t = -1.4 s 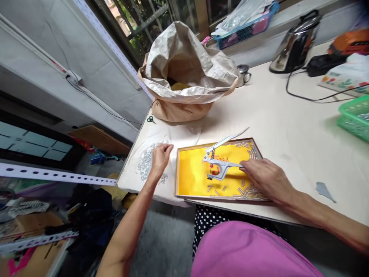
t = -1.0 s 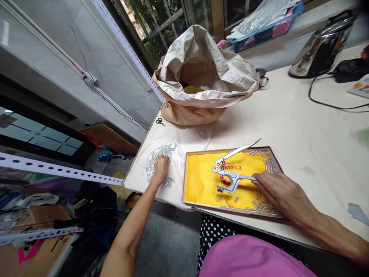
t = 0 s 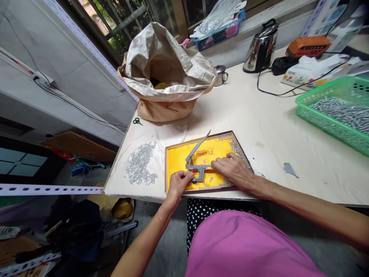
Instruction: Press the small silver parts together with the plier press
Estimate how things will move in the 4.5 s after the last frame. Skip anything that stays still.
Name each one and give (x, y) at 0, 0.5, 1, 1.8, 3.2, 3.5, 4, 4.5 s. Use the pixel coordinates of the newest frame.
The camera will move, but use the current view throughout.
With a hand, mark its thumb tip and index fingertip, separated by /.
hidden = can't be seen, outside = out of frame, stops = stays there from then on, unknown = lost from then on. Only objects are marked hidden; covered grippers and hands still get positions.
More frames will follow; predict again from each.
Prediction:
left hand: (196, 173)/(193, 177) (195, 174)/(193, 179) (195, 176)/(193, 180) (193, 175)/(193, 181) (195, 154)/(195, 155) (169, 149)/(171, 150) (150, 157)/(152, 159) (151, 153)/(152, 155)
right hand: (218, 165)/(216, 168) (217, 166)/(215, 169) (210, 168)/(204, 148) (210, 167)/(207, 152) (209, 168)/(208, 171) (214, 165)/(214, 170) (212, 169)/(215, 172) (213, 161)/(210, 164)

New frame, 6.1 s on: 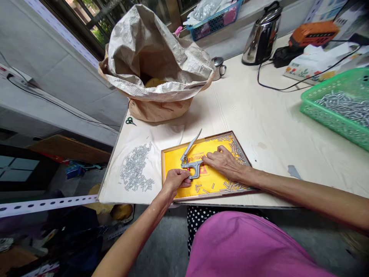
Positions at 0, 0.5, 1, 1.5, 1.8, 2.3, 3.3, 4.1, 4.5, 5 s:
small silver part: hidden hidden hidden hidden hidden hidden hidden hidden (146, 156) (179, 171)
left hand: (192, 172)/(189, 175) (192, 173)/(188, 176) (191, 175)/(189, 176) (191, 174)/(189, 176) (191, 174)/(187, 175) (202, 164)/(202, 155) (173, 161)/(175, 161) (146, 159)/(148, 158) (145, 159)/(148, 157) (183, 172)/(179, 172)
right hand: (208, 161)/(205, 162) (208, 162)/(204, 162) (202, 166)/(196, 149) (203, 162)/(193, 142) (205, 162)/(204, 150) (210, 155)/(207, 158) (209, 145)/(215, 145) (199, 145)/(205, 144) stops

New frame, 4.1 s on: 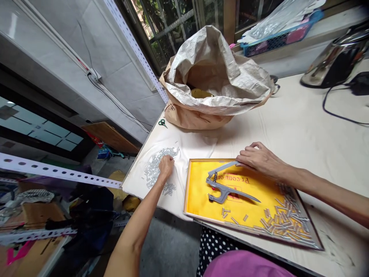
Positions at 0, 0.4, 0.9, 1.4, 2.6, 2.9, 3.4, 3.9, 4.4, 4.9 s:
small silver part: hidden (173, 158) (208, 185) (212, 191) (214, 194) (215, 194) (213, 194) hidden hidden hidden
left hand: (172, 161)/(173, 160) (171, 161)/(174, 160) (213, 188)/(206, 186) (215, 191)/(210, 193) (217, 196)/(213, 195) (217, 196)/(214, 196) (214, 194)/(213, 195) (225, 195)/(226, 174) (228, 188)/(225, 183) (233, 169)/(228, 174)
right hand: (237, 163)/(242, 164) (240, 163)/(244, 164) (235, 162)/(242, 162) (235, 162)/(241, 161) (239, 205)/(236, 166) (237, 202)/(233, 166) (241, 197)/(233, 168) (241, 189)/(224, 174) (243, 184)/(239, 187) (241, 192)/(245, 186)

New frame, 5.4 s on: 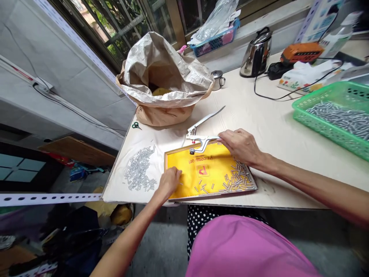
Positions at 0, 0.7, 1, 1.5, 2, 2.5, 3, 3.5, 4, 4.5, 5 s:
silver plier press: (204, 138) (194, 159) (194, 160) (193, 160) (194, 160) (194, 161) (194, 161) (194, 160) (193, 160) (197, 158) (201, 159)
small silver part: hidden hidden hidden (179, 160) (187, 169) (188, 170) (188, 169) (189, 170) (188, 170) hidden hidden
left hand: (181, 170)/(180, 177) (153, 152)/(154, 151) (151, 153)/(155, 153) (177, 160)/(177, 161) (188, 168)/(187, 170) (188, 170)/(187, 173) (188, 170)/(187, 172) (190, 170)/(188, 173) (189, 169)/(188, 173) (198, 160)/(195, 145) (202, 162)/(201, 151)
right hand: (219, 140)/(221, 142) (205, 157)/(210, 160) (203, 157)/(207, 160) (204, 156)/(205, 160) (205, 157)/(204, 160) (206, 157)/(205, 159) (206, 157)/(205, 158) (201, 161)/(197, 148) (198, 158)/(193, 143) (201, 149)/(197, 148) (207, 156)/(204, 152)

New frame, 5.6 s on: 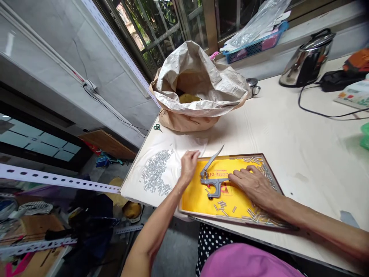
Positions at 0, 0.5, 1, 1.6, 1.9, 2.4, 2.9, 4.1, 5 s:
silver plier press: (217, 182) (217, 181) (217, 181) (217, 181) (216, 180) (215, 174) (215, 181) stops
small silver part: hidden hidden hidden (202, 182) (200, 184) (204, 184) (205, 186) stops
left hand: (198, 153)/(200, 153) (173, 152)/(174, 152) (173, 154)/(175, 154) (201, 184)/(203, 185) (197, 185)/(199, 183) (206, 185)/(207, 187) (205, 184)/(202, 185) (208, 190)/(205, 194) (207, 190)/(203, 190)
right hand: (237, 179)/(233, 184) (235, 180)/(233, 185) (233, 180)/(233, 185) (233, 179)/(232, 182) (233, 179)/(232, 182) (232, 176)/(233, 179) (233, 180)/(231, 184) (224, 186)/(216, 160) (223, 180)/(223, 169)

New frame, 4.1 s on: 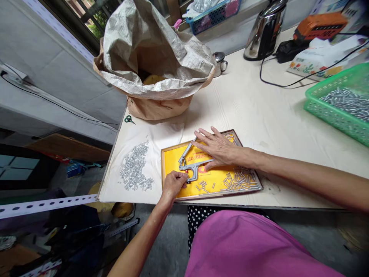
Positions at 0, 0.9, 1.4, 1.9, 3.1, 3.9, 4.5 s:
silver plier press: (194, 165) (194, 164) (192, 164) (192, 165) (203, 164) (195, 174) (204, 154)
left hand: (189, 175)/(187, 180) (188, 175)/(185, 176) (178, 170)/(179, 167) (179, 174)/(182, 179) (207, 167)/(204, 166) (193, 153)/(196, 151) (143, 149)/(146, 149)
right hand: (203, 168)/(193, 144) (201, 163)/(201, 152) (202, 167)/(194, 149) (202, 167)/(196, 151) (205, 167)/(208, 163) (207, 174)/(207, 173) (219, 159)/(218, 159)

